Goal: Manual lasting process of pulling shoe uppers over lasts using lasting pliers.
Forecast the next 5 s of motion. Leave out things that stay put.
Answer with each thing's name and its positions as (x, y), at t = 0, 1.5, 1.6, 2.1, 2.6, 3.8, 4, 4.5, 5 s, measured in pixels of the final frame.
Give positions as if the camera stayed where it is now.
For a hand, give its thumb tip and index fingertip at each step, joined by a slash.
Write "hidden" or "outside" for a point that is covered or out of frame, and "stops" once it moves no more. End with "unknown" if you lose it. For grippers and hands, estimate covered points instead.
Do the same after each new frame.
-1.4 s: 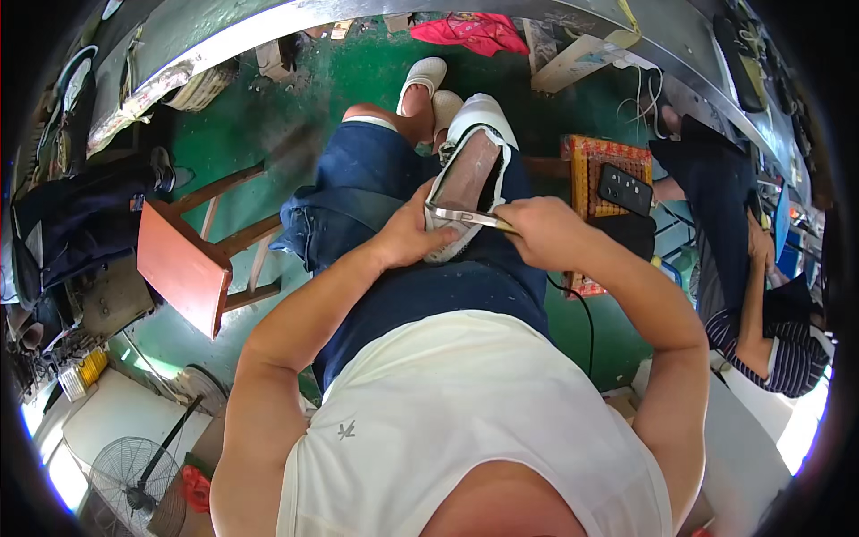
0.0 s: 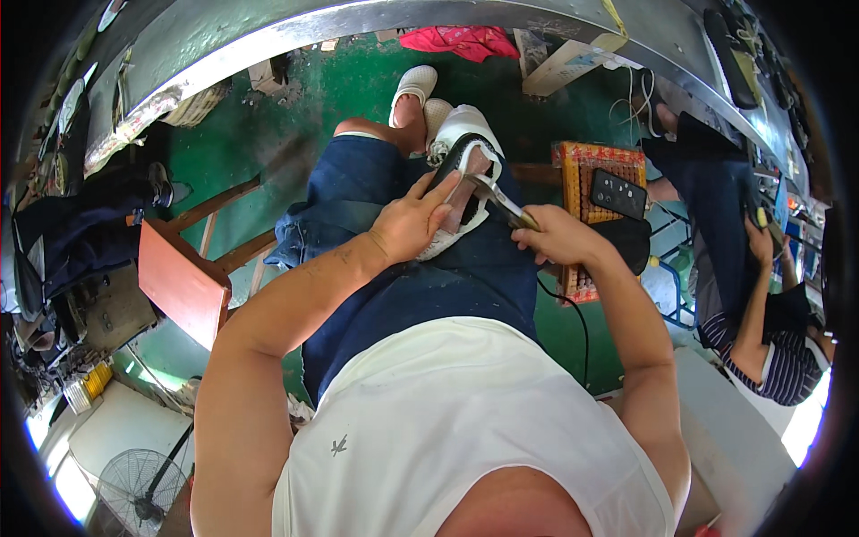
metal lasting pliers: (507, 205) (522, 206) (508, 213) (484, 210) (492, 214) (505, 220) (518, 201) (495, 168) (477, 239)
black loafer on a last: (459, 195) (435, 198) (444, 200) (452, 202) stops
left hand: (445, 209)/(456, 173) (454, 117)/(447, 122) (428, 142)/(447, 156) (426, 167)/(441, 163) (426, 169)/(446, 169) (467, 183)/(458, 172) (467, 181)/(456, 174) (472, 188)/(453, 174) (469, 187)/(463, 175)
right hand: (512, 235)/(522, 239) (517, 241)/(513, 233) (515, 254)/(512, 246) (505, 237)/(506, 227) (506, 246)/(508, 230) (511, 242)/(500, 250) (530, 229)/(531, 231) (502, 182)/(508, 198) (501, 257)/(505, 239)

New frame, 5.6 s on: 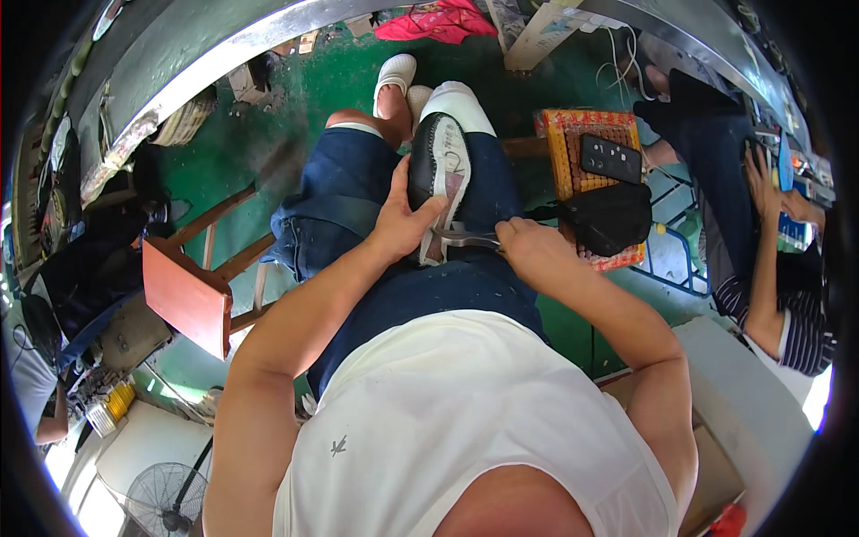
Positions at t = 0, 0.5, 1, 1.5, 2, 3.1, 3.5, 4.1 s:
metal lasting pliers: (472, 239) (495, 205) (522, 152) outside outside outside outside outside
black loafer on a last: (440, 185) (441, 187) (408, 155) outside outside outside stops
left hand: (445, 200)/(418, 159) (432, 228)/(396, 174) (388, 186)/(387, 146) outside outside unknown
right hand: (504, 248)/(511, 239) (508, 242)/(520, 240) (527, 184)/(534, 190) outside outside outside outside outside

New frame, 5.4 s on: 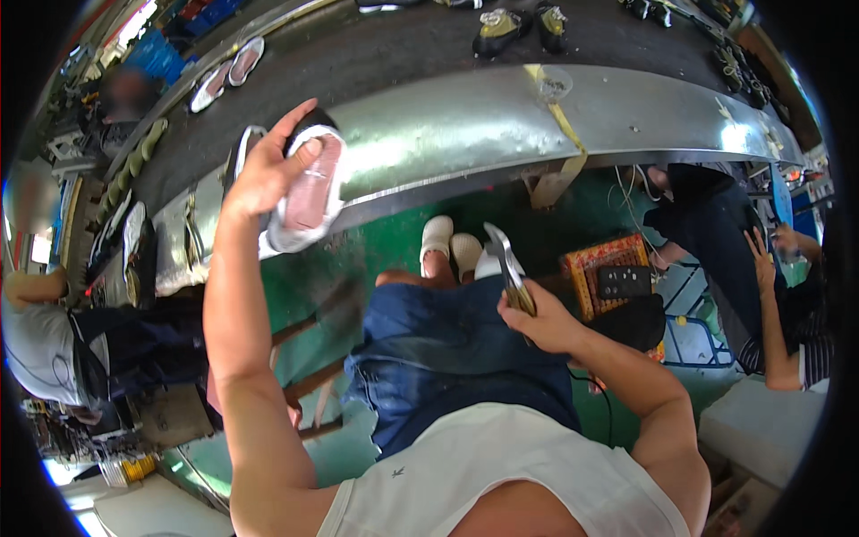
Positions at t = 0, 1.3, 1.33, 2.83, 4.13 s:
metal lasting pliers: (510, 268) (495, 277) (498, 285) (535, 330) (510, 310)
black loafer on a last: (309, 184) (468, 330) (467, 329) (465, 368) (475, 340)
left hand: (322, 144)/(316, 108) (461, 296)/(453, 270) (460, 295)/(452, 269) (470, 391)/(446, 338) (461, 360)/(471, 328)
right hand: (501, 318)/(504, 302) (496, 313)/(502, 303) (498, 321)/(503, 312) (507, 366)/(505, 346) (505, 352)/(507, 339)

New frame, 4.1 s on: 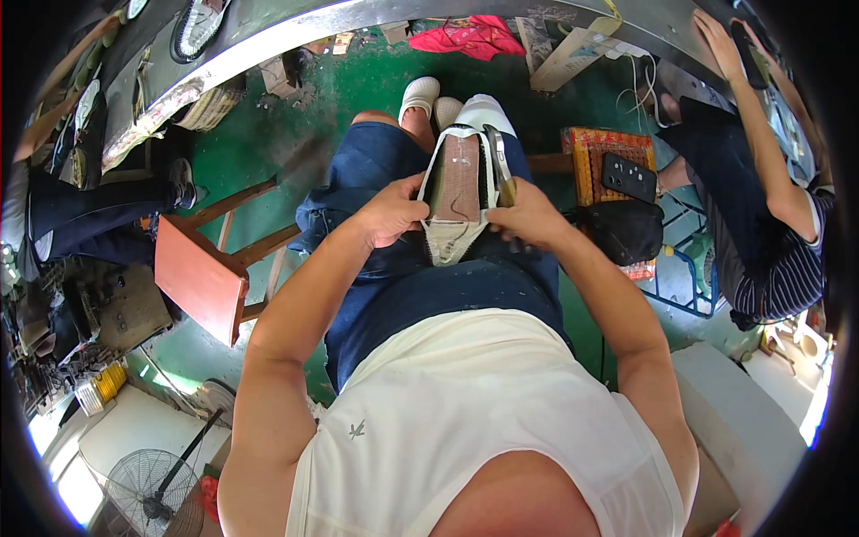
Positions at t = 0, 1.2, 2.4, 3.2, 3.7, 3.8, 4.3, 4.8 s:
metal lasting pliers: (502, 168) (472, 214) (488, 146) (498, 186) (527, 184) (534, 182) (511, 192) (503, 177)
black loafer on a last: (456, 192) (454, 183) (464, 178) (464, 178) (442, 143) (440, 139) (468, 190) (468, 194)
left hand: (437, 215)/(453, 181) (414, 178)/(440, 177) (460, 196)/(468, 165) (461, 233)/(429, 159) (427, 165)/(408, 88) (442, 131)/(415, 68) (444, 160)/(462, 161) (438, 171)/(454, 165)
right hand: (491, 216)/(493, 202) (490, 242)/(495, 232) (497, 162)/(511, 180) (507, 212)/(515, 227) (525, 212)/(519, 214) (532, 208)/(524, 210) (530, 228)/(529, 219) (528, 208)/(541, 207)

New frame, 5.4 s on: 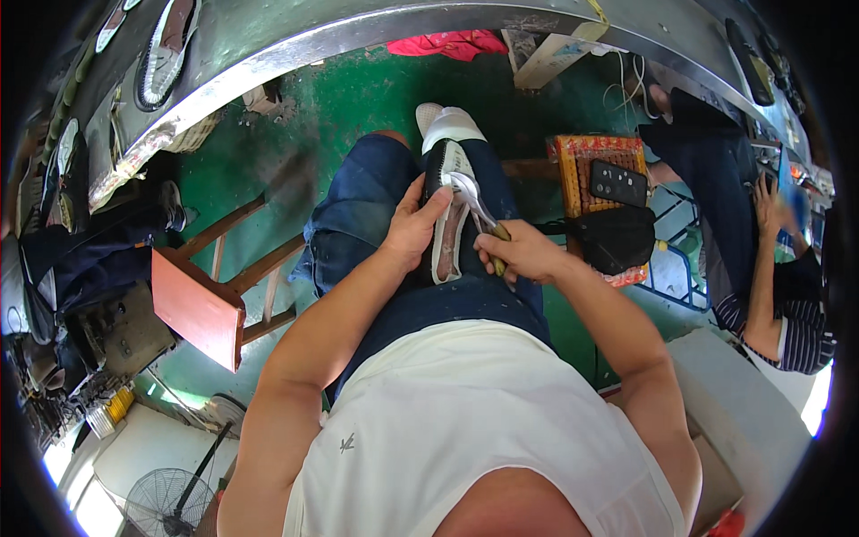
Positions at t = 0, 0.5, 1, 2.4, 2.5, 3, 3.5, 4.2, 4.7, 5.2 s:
metal lasting pliers: (481, 212) (516, 190) (502, 187) (481, 280) (476, 277) (505, 271) (517, 230) (487, 208) (493, 205) (493, 201)
black loafer on a last: (447, 212) (454, 210) (450, 214) (454, 212) (456, 211) (457, 215) (429, 203) outside outside hidden
black loafer on a last: (166, 50) (166, 50) (166, 50) (166, 50) (166, 50) (166, 50) (166, 50) (166, 50) (154, 64) (406, 208)
left hand: (447, 187)/(438, 174) (457, 182)/(449, 178) (461, 194)/(452, 185) (458, 220)/(436, 181) (458, 220)/(437, 180) (450, 265)/(419, 203) (407, 242)/(409, 190) outside (171, 11)/(170, 12) (405, 170)/(379, 127)
right hand: (478, 240)/(484, 254) (517, 201)/(512, 218) (510, 213)/(523, 224) (523, 288)/(521, 280) (518, 287)/(516, 279) (517, 295)/(529, 285) (513, 241)/(513, 256) (495, 216)/(493, 238) (497, 214)/(494, 236) (495, 245)/(493, 239)

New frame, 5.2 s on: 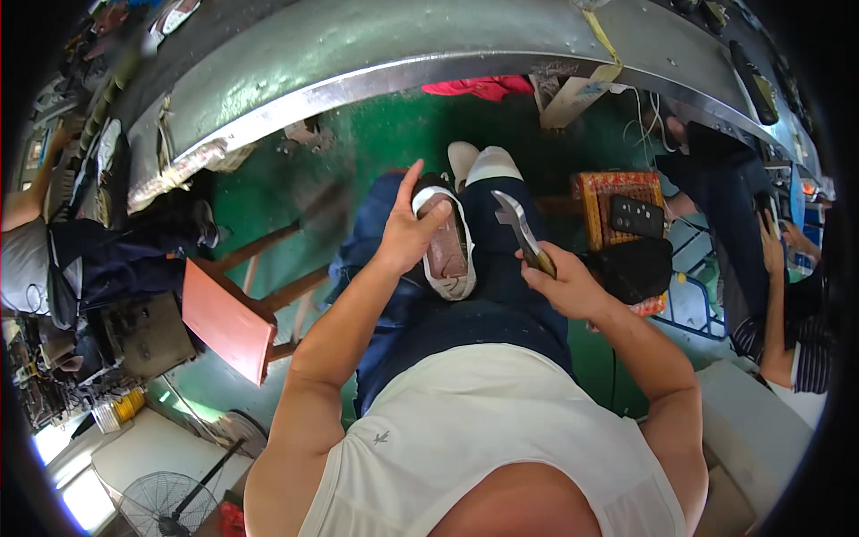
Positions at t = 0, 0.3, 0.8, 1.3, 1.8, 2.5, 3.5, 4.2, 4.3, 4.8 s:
metal lasting pliers: (523, 235) (493, 240) (480, 213) (511, 218) (490, 199) (512, 195) (506, 254) (505, 230) (513, 231) (505, 204)
black loafer on a last: (444, 239) (453, 241) (455, 237) (477, 251) (474, 248) (468, 222) (495, 238) (487, 229) stops
left hand: (446, 203)/(423, 163) (444, 201)/(438, 169) (441, 197)/(442, 170) (468, 287)/(455, 226) (473, 282)/(451, 213) (455, 222)/(458, 209) (480, 265)/(474, 229) (456, 229)/(458, 218) (465, 233)/(463, 213) (487, 253)/(490, 219)
right hand: (524, 275)/(523, 270) (499, 278)/(495, 261) (488, 234)/(491, 225) (492, 250)/(489, 229) (481, 245)/(480, 217) (481, 239)/(494, 215) (544, 272)/(543, 258) (525, 255)/(526, 236) (528, 252)/(530, 234) (512, 224)/(525, 225)

